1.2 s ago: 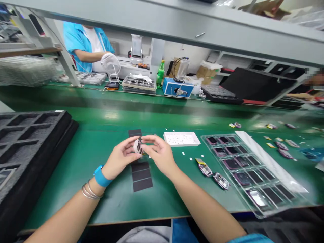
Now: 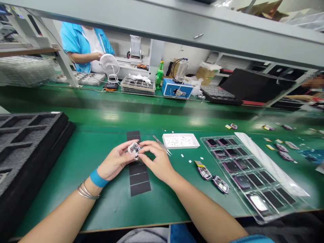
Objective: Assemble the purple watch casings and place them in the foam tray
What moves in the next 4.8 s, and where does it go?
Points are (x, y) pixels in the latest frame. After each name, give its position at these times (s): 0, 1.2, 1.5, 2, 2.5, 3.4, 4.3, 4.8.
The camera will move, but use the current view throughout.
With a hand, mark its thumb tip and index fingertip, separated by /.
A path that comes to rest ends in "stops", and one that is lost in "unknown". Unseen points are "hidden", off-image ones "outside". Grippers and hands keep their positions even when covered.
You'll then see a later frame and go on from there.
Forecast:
white watch casing with yellow-edged battery: (134, 150) (132, 151) (137, 154) (136, 154) (136, 152) (136, 157) (123, 154) (122, 155)
left hand: (136, 154)/(138, 140) (135, 156)/(135, 142) (138, 159)/(136, 143) (137, 162)/(136, 145) (138, 158)/(135, 143) (138, 158)/(140, 149) (131, 147)/(129, 146) (132, 149)/(130, 146)
right hand: (141, 153)/(139, 153) (166, 137)/(164, 139) (155, 142)/(153, 141) (143, 152)/(141, 153) (142, 153)/(138, 158) (144, 152)/(141, 146) (136, 160)/(134, 160) (135, 158)/(134, 160)

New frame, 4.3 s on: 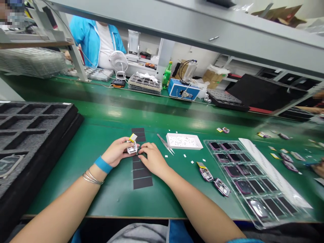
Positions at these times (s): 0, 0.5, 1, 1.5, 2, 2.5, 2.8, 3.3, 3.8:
white watch casing with yellow-edged battery: (132, 147) (133, 148) (133, 149) (137, 152) (137, 152) (137, 153) (140, 153) (139, 152) (139, 148)
left hand: (136, 143)/(135, 141) (138, 144)/(136, 142) (138, 145)/(136, 142) (144, 148)/(142, 146) (142, 149)/(141, 147) (144, 150)/(141, 147) (145, 152)/(144, 148) (142, 150)/(144, 146) (143, 149)/(144, 142)
right hand: (140, 156)/(138, 156) (139, 154)/(138, 156) (144, 152)/(143, 154) (140, 153)/(144, 152) (140, 152)/(143, 151) (140, 154)/(145, 143) (144, 146)/(144, 147) (142, 149)/(139, 151) (141, 153)/(141, 140)

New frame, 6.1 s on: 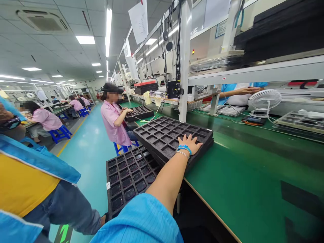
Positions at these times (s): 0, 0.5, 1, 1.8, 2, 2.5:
left hand: (202, 142)/(196, 138) (202, 142)/(196, 138) (202, 143)/(197, 138) (202, 142)/(197, 137) (204, 141)/(197, 136) (222, 142)/(209, 133)

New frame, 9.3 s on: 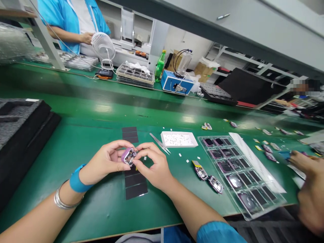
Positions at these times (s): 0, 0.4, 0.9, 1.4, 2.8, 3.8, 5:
purple watch casing with yellow-edged battery: (129, 157) (129, 155) (130, 153) (129, 152) (133, 159) (119, 147) (126, 155)
left hand: (130, 168)/(132, 148) (131, 166)/(132, 147) (131, 161)/(132, 144) (130, 157)/(131, 140) (134, 160)/(138, 149) (122, 143)/(124, 137) (134, 151)/(135, 148)
right hand: (134, 160)/(134, 160) (134, 159)/(134, 160) (135, 156)/(136, 158) (151, 144)/(149, 144) (138, 153)/(133, 148) (127, 159)/(125, 161) (129, 156)/(135, 154)

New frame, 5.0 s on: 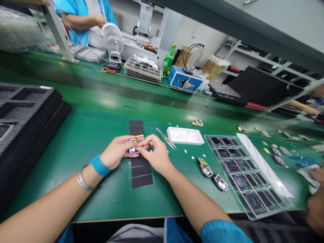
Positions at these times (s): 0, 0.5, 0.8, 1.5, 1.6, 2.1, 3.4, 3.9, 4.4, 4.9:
white watch casing with yellow-edged battery: (198, 122) (198, 122) (198, 122) (198, 122) (198, 122) (198, 122) hidden (189, 109) (135, 149) (138, 151)
left hand: (143, 143)/(143, 140) (142, 144)/(143, 139) (144, 148)/(146, 139) (136, 140)/(140, 134) (139, 140)/(141, 134) (143, 143)/(143, 133) (125, 169)/(132, 147) (145, 151)/(143, 127) (138, 151)/(140, 133) (139, 160)/(138, 143)
right hand: (137, 147)/(144, 146) (139, 146)/(143, 137) (144, 140)/(145, 141) (140, 144)/(135, 143) (139, 145)/(137, 143) (136, 147)/(141, 127) (185, 113)/(187, 111) (171, 113)/(174, 108) (146, 142)/(145, 137) (140, 152)/(139, 153)

